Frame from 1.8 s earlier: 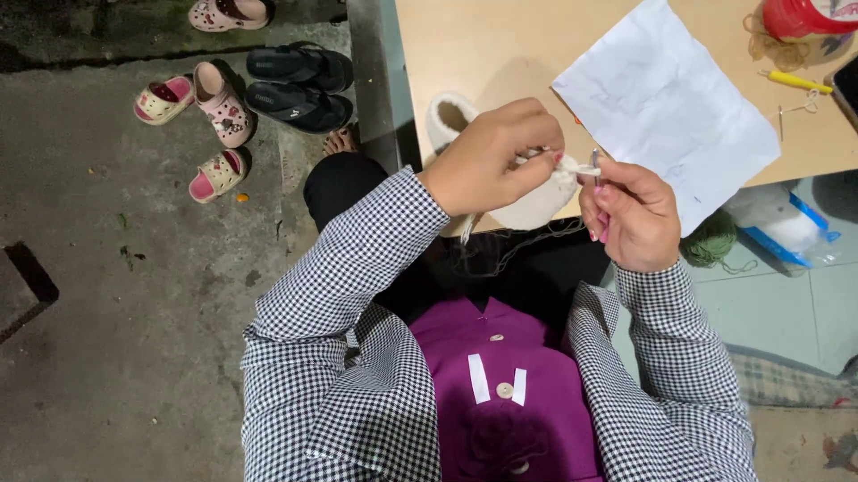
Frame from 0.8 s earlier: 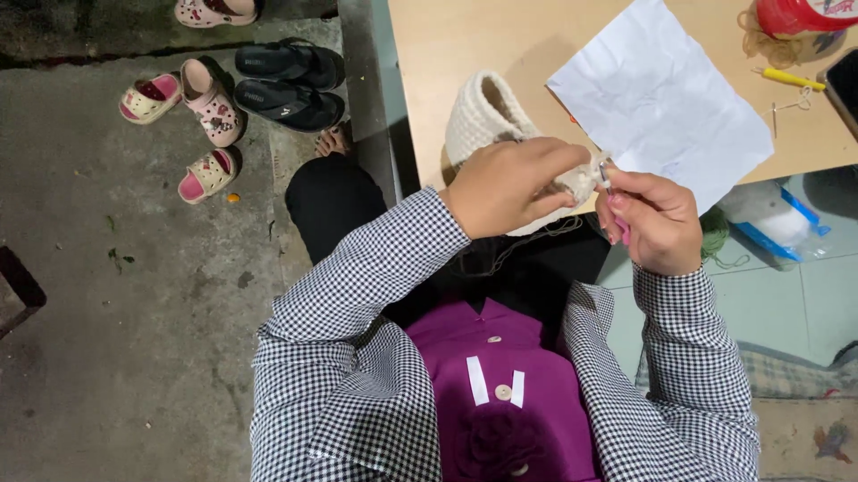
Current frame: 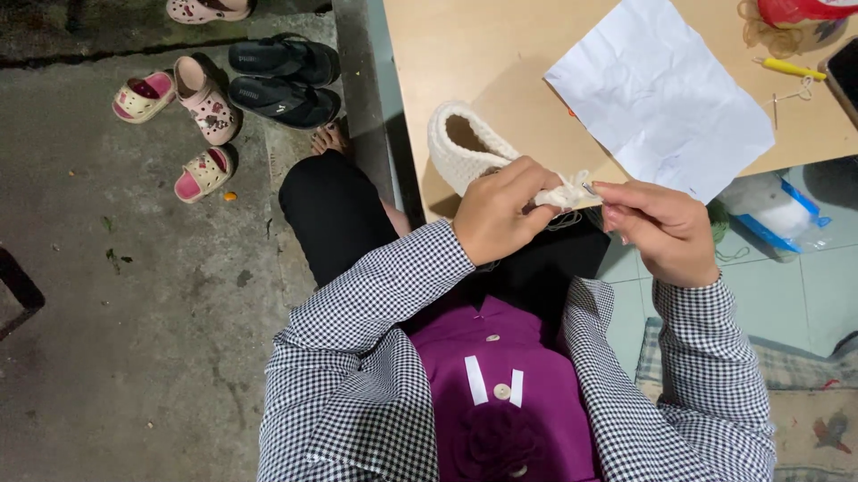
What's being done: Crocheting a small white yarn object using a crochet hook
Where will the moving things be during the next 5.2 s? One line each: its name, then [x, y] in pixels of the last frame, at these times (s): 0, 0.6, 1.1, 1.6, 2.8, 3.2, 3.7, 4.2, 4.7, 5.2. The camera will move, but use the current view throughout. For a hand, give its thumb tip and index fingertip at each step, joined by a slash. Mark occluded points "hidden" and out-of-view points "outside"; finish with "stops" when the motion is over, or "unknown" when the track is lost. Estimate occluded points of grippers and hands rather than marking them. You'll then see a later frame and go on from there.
white crocheted piece: [483, 158] [486, 150] [491, 153] [495, 155] [489, 167] [482, 155] [474, 158] [494, 158] [493, 167] [504, 176]
left hand: [555, 202]/[555, 185] [571, 194]/[563, 171] [567, 195]/[568, 179] [553, 196]/[565, 192] [560, 203]/[555, 198] [567, 230]/[625, 155] [566, 186]/[562, 176] [543, 182]/[550, 179] [553, 181]/[559, 184] [561, 194]/[550, 197]
right hand: [606, 215]/[595, 188] [650, 221]/[592, 188] [635, 225]/[593, 190] [625, 223]/[590, 192] [577, 216]/[575, 203] [587, 216]/[578, 205] [586, 210]/[575, 206] [581, 209]/[574, 205] [575, 216]/[578, 202] [580, 223]/[578, 212]

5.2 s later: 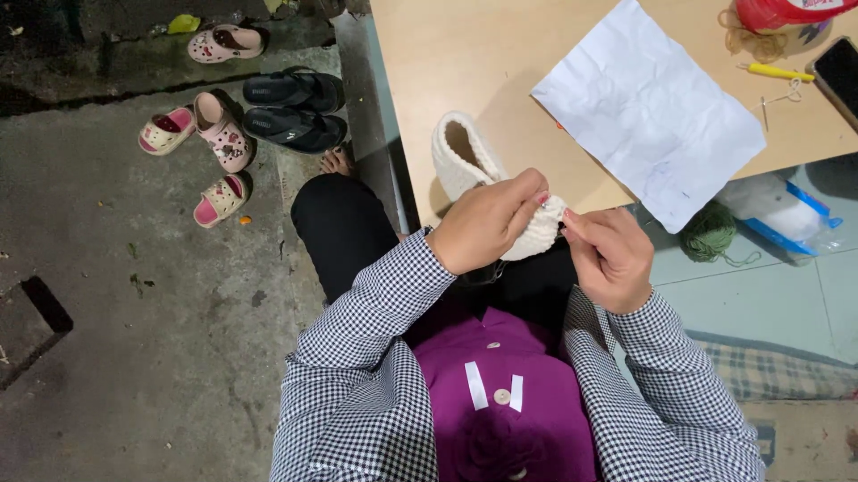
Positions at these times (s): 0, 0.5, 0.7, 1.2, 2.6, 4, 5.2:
white crocheted piece: [489, 185] [488, 185] [487, 186] [488, 189] [492, 185] [508, 198] [507, 195]
pink-handled crochet hook: hidden [570, 234] [587, 246] [585, 255] [554, 250] [581, 237] [570, 239]
left hand: [543, 199]/[535, 203] [541, 212]/[533, 217] [539, 217]/[532, 218] [544, 229]/[530, 231] [535, 257]/[535, 231] [532, 217]/[558, 205] [528, 250]/[541, 241]
right hand: [568, 227]/[564, 216] [584, 247]/[559, 230] [590, 247]/[569, 239] [597, 262]/[553, 245] [560, 259]/[538, 226] [588, 249]/[569, 223] [580, 257]/[558, 224]

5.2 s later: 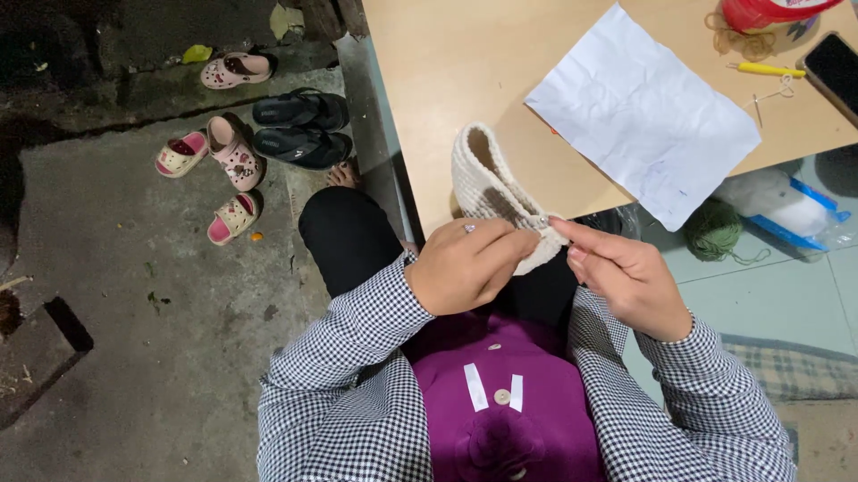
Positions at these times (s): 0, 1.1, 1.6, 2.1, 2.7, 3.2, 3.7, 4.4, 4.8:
white crocheted piece: [501, 198] [504, 193] [513, 198] [508, 195] [512, 197] [505, 183] [518, 194] [541, 210] [539, 220]
pink-handled crochet hook: [566, 238] [574, 243] [583, 250] [581, 249] [569, 256] [561, 250] [544, 252] stops
left hand: [523, 249]/[535, 240] [538, 218]/[536, 222] [545, 224]/[548, 226] [544, 223]/[546, 224] [544, 213]/[550, 219] [533, 239]/[526, 217] [507, 224]/[527, 201] [509, 246]/[540, 202] [495, 235]/[530, 196]
right hand: [576, 256]/[553, 224] [579, 245]/[586, 214] [586, 252]/[577, 235] [580, 253]/[589, 222] [567, 260]/[561, 226] [565, 253]/[552, 225] [545, 254]/[556, 218] [545, 256]/[546, 221] [553, 255]/[565, 212]

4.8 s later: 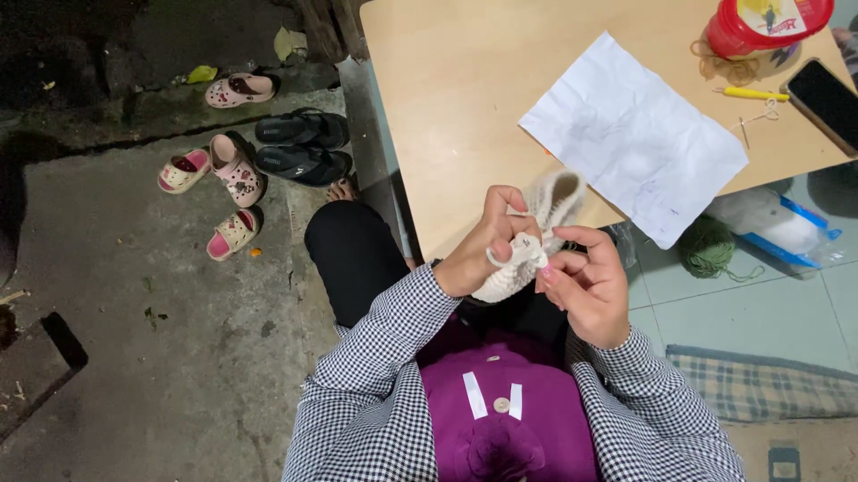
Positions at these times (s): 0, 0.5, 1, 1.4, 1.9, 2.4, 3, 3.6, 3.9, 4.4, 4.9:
white crocheted piece: [534, 237] [526, 271] [515, 287] [514, 283] [542, 272] [551, 241] [529, 203] [516, 210] [514, 212] [521, 215] [516, 223]
pink-handled crochet hook: [546, 269] [544, 260] [559, 271] [559, 280] [598, 264] [608, 212] [569, 217] [568, 219] [559, 240] [569, 253] [555, 248]
left hand: [491, 251]/[526, 213] [527, 232]/[533, 214] [531, 220]/[557, 229] [511, 222]/[533, 211] [491, 300]/[503, 248] [513, 220]/[535, 213] [559, 230]/[554, 199] [535, 240]/[546, 219] [545, 243]/[548, 214] [544, 257]/[569, 221] [536, 257]/[545, 242]
right hand: [549, 271]/[560, 229] [544, 259]/[533, 229] [567, 276]/[548, 261] [569, 287]/[548, 272] [604, 271]/[588, 245] [607, 219]/[606, 192] [576, 228]/[561, 205] [574, 230]/[565, 207] [565, 249]/[558, 210] [567, 260]/[557, 237] [559, 255]/[571, 229]

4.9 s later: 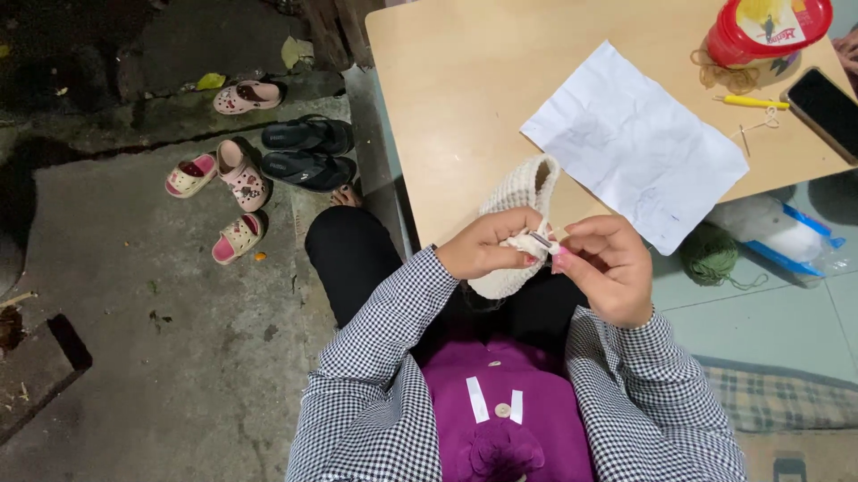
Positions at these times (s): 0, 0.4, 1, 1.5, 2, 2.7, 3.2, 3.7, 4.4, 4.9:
white crocheted piece: [517, 225] [515, 220] [512, 227] [511, 223] [511, 223] [517, 227] [525, 231] [546, 233] [491, 216] [477, 213]
pink-handled crochet hook: [556, 250] [569, 242] [579, 255] [590, 269] [611, 278] [581, 258] [570, 250] [583, 232] [551, 211] [558, 252]
left hand: [537, 259]/[546, 244] [536, 267]/[541, 255] [551, 265]/[538, 248] [554, 263]/[556, 243] [543, 270]/[563, 252] [536, 275]/[543, 225] [501, 204]/[513, 188] [455, 194]/[433, 205] [474, 243]/[473, 213] [528, 276]/[523, 247]
right hand: [560, 257]/[572, 232] [576, 248]/[587, 221] [575, 261]/[570, 233] [583, 268]/[585, 238] [611, 286]/[616, 242] [558, 286]/[564, 215] [541, 271]/[544, 249] [570, 245]/[574, 223] [547, 219]/[514, 204] [552, 255]/[538, 230]

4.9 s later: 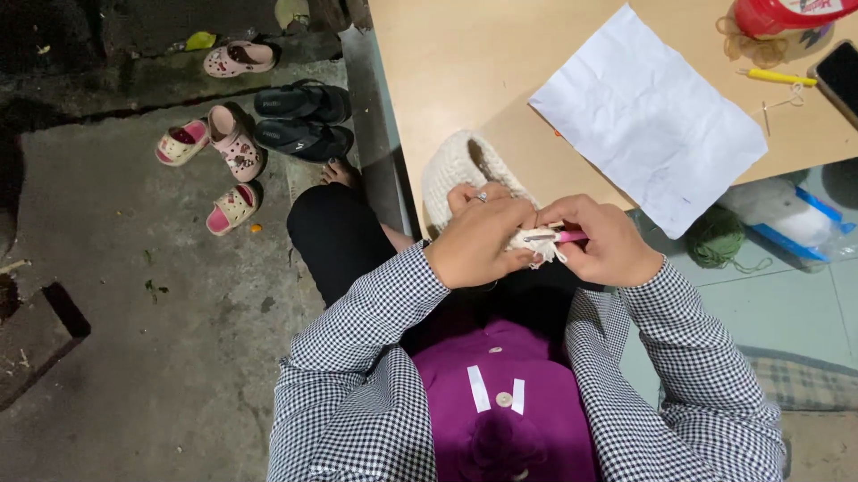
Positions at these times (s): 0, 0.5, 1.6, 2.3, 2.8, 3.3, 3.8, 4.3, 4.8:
white crocheted piece: [480, 194] [482, 197] [567, 153] [566, 181] [563, 171] [567, 173] [571, 183] [564, 196] [576, 200]
pink-handled crochet hook: [563, 237] [577, 233] [606, 208] [617, 221] [604, 193] [604, 200] [606, 207] [605, 208] [633, 225]
left hand: [531, 262]/[527, 231] [537, 257]/[533, 234] [570, 220]/[572, 203] [512, 217]/[523, 223] [458, 226]/[461, 210] [562, 192]/[573, 188] [568, 158]/[572, 159] [566, 236]/[579, 195] [573, 194]/[582, 206]
right hand: [557, 240]/[544, 214] [582, 258]/[566, 218] [595, 227]/[587, 191] [590, 228]/[591, 206] [590, 207]/[585, 175] [585, 218]/[597, 163] [598, 210]/[593, 197] [597, 225]/[593, 192] [589, 244]/[609, 216]

